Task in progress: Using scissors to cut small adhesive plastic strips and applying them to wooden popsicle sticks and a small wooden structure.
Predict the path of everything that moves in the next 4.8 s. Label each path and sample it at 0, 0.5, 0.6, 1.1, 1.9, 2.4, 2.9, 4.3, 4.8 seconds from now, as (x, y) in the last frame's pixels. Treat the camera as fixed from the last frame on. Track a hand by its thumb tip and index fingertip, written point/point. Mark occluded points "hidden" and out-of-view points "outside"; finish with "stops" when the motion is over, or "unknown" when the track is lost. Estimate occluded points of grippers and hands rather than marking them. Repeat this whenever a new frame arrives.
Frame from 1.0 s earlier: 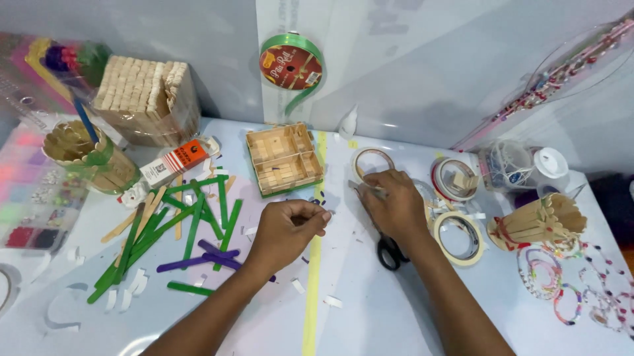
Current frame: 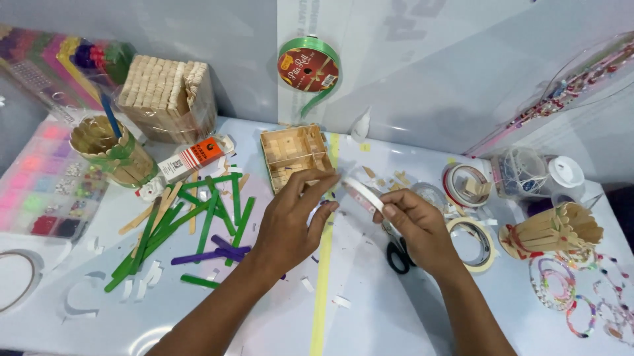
white double-sided tape roll: (363, 196) (368, 229) (360, 223) (352, 215) (404, 202) (393, 206) (381, 206) (291, 186) (295, 186)
left hand: (334, 200)/(340, 175) (353, 223)/(357, 231) (342, 217)/(350, 223) (326, 199)/(342, 207) (362, 241)/(371, 250) (355, 230)/(360, 221) (301, 178)/(323, 182) (301, 180)/(302, 145) (310, 186)/(308, 152)
right hand: (389, 206)/(378, 203) (385, 212)/(377, 223) (378, 214)/(368, 218) (383, 211)/(364, 199) (448, 192)/(425, 198) (435, 196)/(407, 195) (410, 226)/(394, 232) (339, 207)/(331, 203) (335, 213)/(334, 210)

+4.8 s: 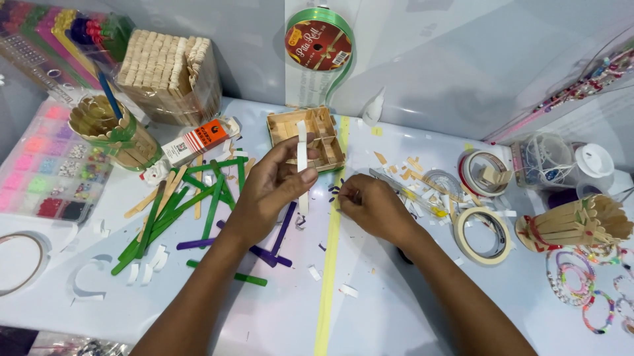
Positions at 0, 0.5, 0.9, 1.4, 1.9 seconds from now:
white double-sided tape roll: (302, 174) (303, 175) (314, 188) (332, 204) (353, 215)
tiny purple stick piece: hidden (338, 205) (345, 204) (355, 203) (387, 183)
left hand: (318, 175)/(317, 137) (319, 173)/(319, 139) (331, 187)/(333, 150) (348, 208)/(346, 175) (375, 229)/(366, 179)
right hand: (344, 202)/(343, 198) (348, 208)/(343, 204) (342, 215)/(341, 212) (369, 208)/(367, 204) (390, 199)/(385, 189)

